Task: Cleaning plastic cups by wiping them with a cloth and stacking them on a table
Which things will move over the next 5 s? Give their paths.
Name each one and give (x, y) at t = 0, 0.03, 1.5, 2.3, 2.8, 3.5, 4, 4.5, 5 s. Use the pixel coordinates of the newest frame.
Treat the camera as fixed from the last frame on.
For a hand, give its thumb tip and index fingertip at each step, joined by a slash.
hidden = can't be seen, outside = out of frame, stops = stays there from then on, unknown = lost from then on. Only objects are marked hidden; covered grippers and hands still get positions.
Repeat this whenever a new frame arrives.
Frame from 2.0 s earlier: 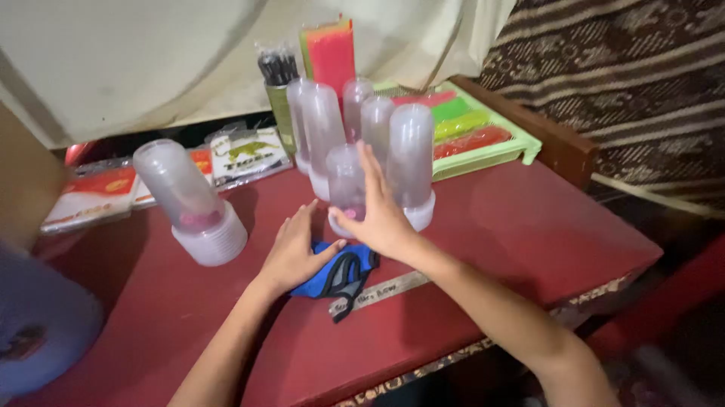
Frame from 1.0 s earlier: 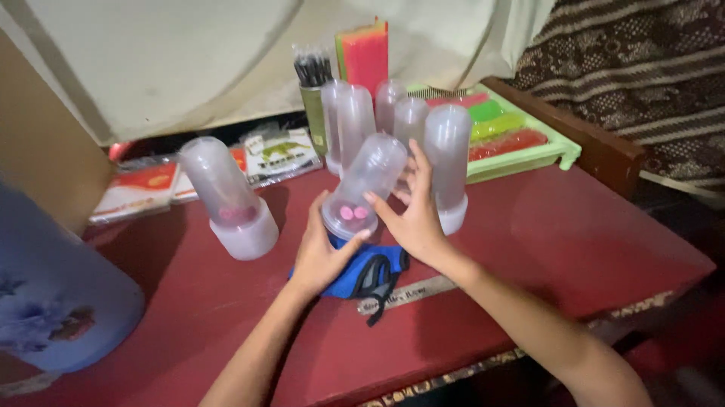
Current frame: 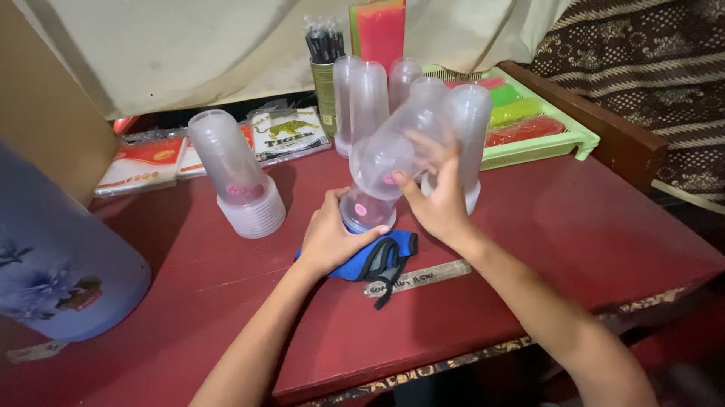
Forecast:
clear plastic cup with pink sticker: (402, 147) (405, 148) (373, 175) (377, 164) (344, 173) (311, 215) (294, 213) (291, 210) (295, 202)
short stack of clear plastic cups: (372, 200) (371, 201) hidden (382, 170) stops
blue cloth with black trim: (369, 257) (369, 257) (369, 257) (369, 257) (369, 257) (351, 255) (344, 246) (350, 236) (349, 223)
left hand: (386, 233)/(350, 193) (385, 232)/(349, 193) (390, 236)/(327, 163) (348, 194)/(326, 156) (287, 167)/(291, 159) (296, 163)/(320, 177) (264, 159)/(319, 170) (255, 161)/(314, 167) (252, 161)/(307, 169)
right hand: (393, 172)/(444, 118) (397, 173)/(449, 122) (375, 197)/(402, 142) (414, 163)/(425, 125) (362, 216)/(387, 167) (352, 289)/(336, 246) (350, 275)/(331, 240) (341, 284)/(330, 196) (360, 255)/(350, 204)

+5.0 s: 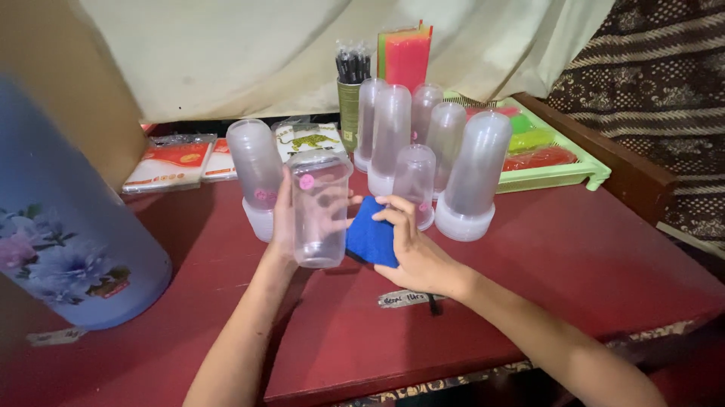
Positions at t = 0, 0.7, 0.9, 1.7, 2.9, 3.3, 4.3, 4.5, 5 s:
clear plastic cup with pink sticker: (319, 210) (325, 212) (341, 227) (353, 238) (352, 233) (352, 222) stops
blue cloth with black trim: (372, 234) (391, 213) (393, 214) (392, 225) (367, 267) (385, 229) (388, 226) (385, 230) (384, 232)
left hand: (284, 168)/(334, 180) (289, 166)/(340, 179) (326, 180)/(346, 185) (336, 184)/(373, 211) (356, 197)/(367, 215) (325, 177)/(369, 195) (339, 177)/(372, 202) (344, 168)/(376, 199) (354, 183)/(358, 194)
right hand: (378, 266)/(374, 215) (406, 226)/(383, 199) (403, 226)/(396, 188) (409, 241)/(380, 207) (358, 290)/(350, 252) (409, 247)/(377, 213) stops

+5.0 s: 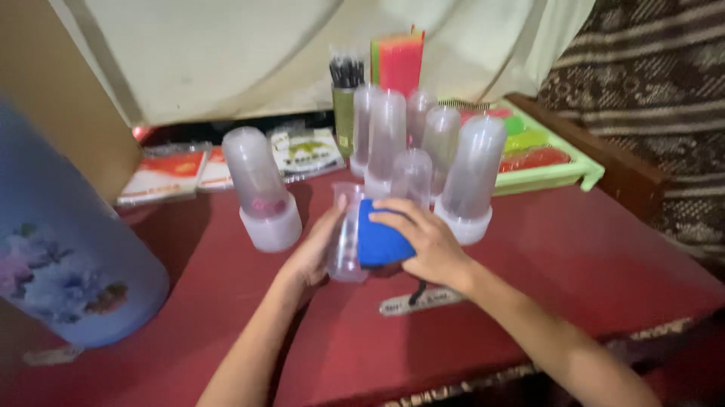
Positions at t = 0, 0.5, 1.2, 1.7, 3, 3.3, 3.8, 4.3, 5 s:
clear plastic cup with pink sticker: (349, 232) (351, 233) (350, 237) (350, 232) (340, 219) (343, 221) (355, 226) (340, 223) (337, 222)
blue cloth with black trim: (383, 236) (381, 234) (382, 237) (387, 223) (378, 238) (380, 231) (381, 227) (368, 265) (369, 256)
left hand: (351, 189)/(355, 198) (358, 189)/(362, 198) (343, 187)/(373, 202) (340, 193)/(366, 213) (317, 191)/(348, 206) (339, 197)/(346, 205) (349, 199)/(351, 204) (338, 198)/(339, 208) (323, 190)/(344, 207)
right hand: (405, 251)/(372, 216) (403, 250)/(370, 217) (405, 255)/(370, 218) (413, 241)/(380, 204) (404, 254)/(368, 224) (405, 247)/(368, 214) (406, 244)/(373, 210) (395, 271)/(352, 251) (395, 266)/(356, 241)

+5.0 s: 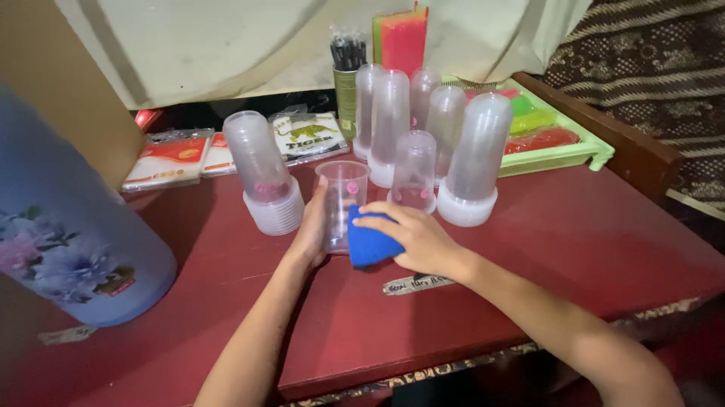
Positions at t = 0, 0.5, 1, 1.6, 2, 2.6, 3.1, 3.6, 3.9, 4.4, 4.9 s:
clear plastic cup with pink sticker: (341, 206) (349, 215) (354, 217) (346, 211) (349, 220) (348, 225) (346, 214) (349, 213) (342, 211) (337, 208) (334, 206)
blue cloth with black trim: (373, 239) (386, 216) (386, 216) (365, 263) (377, 225) (384, 216) (369, 253) (364, 249) (367, 271) (365, 266) (366, 275)
left hand: (326, 173)/(347, 190) (351, 186)/(351, 189) (361, 182)/(364, 188) (327, 179)/(346, 186) (337, 180)/(347, 194) (363, 190)/(359, 193) (340, 171)/(350, 186) (340, 177)/(337, 184) (320, 173)/(329, 188) (305, 180)/(342, 201) (296, 176)/(335, 200)
right hand: (399, 248)/(360, 224) (409, 232)/(374, 198) (407, 231)/(370, 199) (378, 267)/(347, 248) (394, 237)/(361, 208) (406, 229)/(370, 194) (386, 255)/(350, 242) (391, 255)/(344, 244) (389, 277)/(343, 266) (364, 265)/(346, 262) (362, 276)/(353, 268)

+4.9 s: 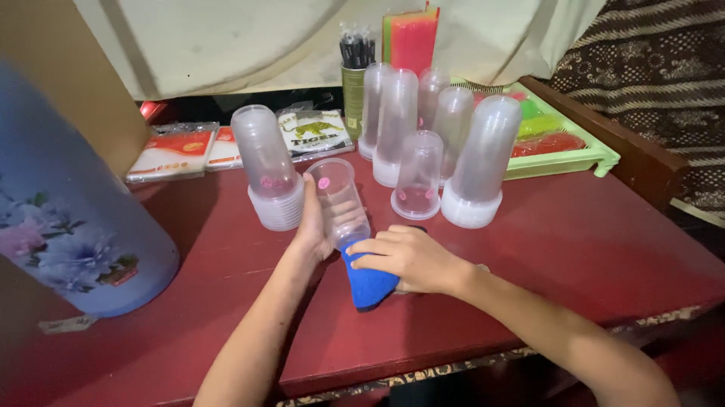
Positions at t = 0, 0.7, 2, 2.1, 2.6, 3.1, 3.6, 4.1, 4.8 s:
clear plastic cup with pink sticker: (339, 203) (338, 202) (364, 201) (363, 198) (355, 197) (352, 218) (352, 221) (360, 197) (355, 203)
blue cloth with black trim: (370, 272) (369, 268) (403, 235) (401, 238) (401, 243) (402, 221) (397, 224) (397, 223) (392, 229)
left hand: (303, 172)/(340, 197) (302, 172)/(352, 197) (395, 210)/(357, 165) (390, 220)/(354, 165) (387, 219)/(368, 172) (338, 170)/(352, 173) (345, 163)/(368, 212) (334, 180)/(342, 181) (329, 186)/(341, 203)
right hand: (366, 273)/(358, 265) (383, 278)/(354, 259) (405, 199)/(386, 178) (397, 206)/(379, 190) (391, 216)/(382, 199) (386, 236)/(382, 219) (386, 232)/(378, 217) (389, 215)/(380, 197) (383, 219)/(376, 206)

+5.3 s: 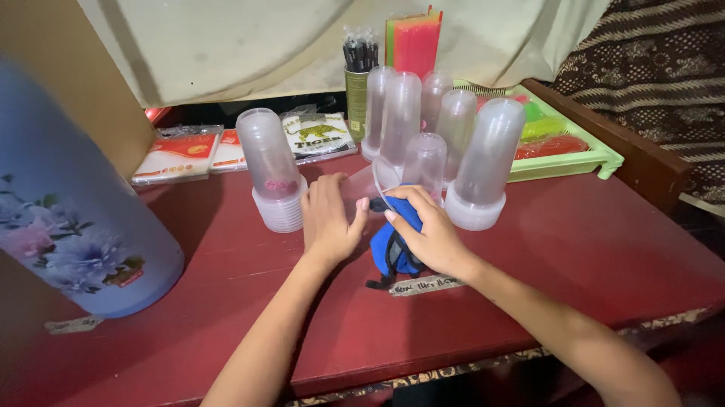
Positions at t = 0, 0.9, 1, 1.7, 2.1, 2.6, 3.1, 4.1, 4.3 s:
clear plastic cup with pink sticker: (362, 192) (369, 195) (370, 193) (365, 189) (364, 188) (374, 189) (378, 195) (363, 191) (342, 181)
blue cloth with black trim: (395, 237) (403, 239) (403, 239) (403, 233) (405, 208) (413, 218) (418, 209) (416, 207) (401, 228)
left hand: (366, 202)/(347, 178) (386, 214)/(363, 183) (379, 210)/(367, 173) (370, 216)/(367, 169) (380, 209)/(343, 153) (392, 218)/(360, 160) (387, 223)/(381, 174) (375, 211)/(351, 162) (354, 194)/(316, 156)
right hand: (389, 212)/(387, 198) (397, 203)/(393, 192) (395, 204)/(392, 192) (398, 205)/(398, 186) (400, 212)/(388, 193) (425, 185)/(411, 166) (432, 175)/(427, 158) (415, 228)/(393, 207) (393, 242)/(376, 226)

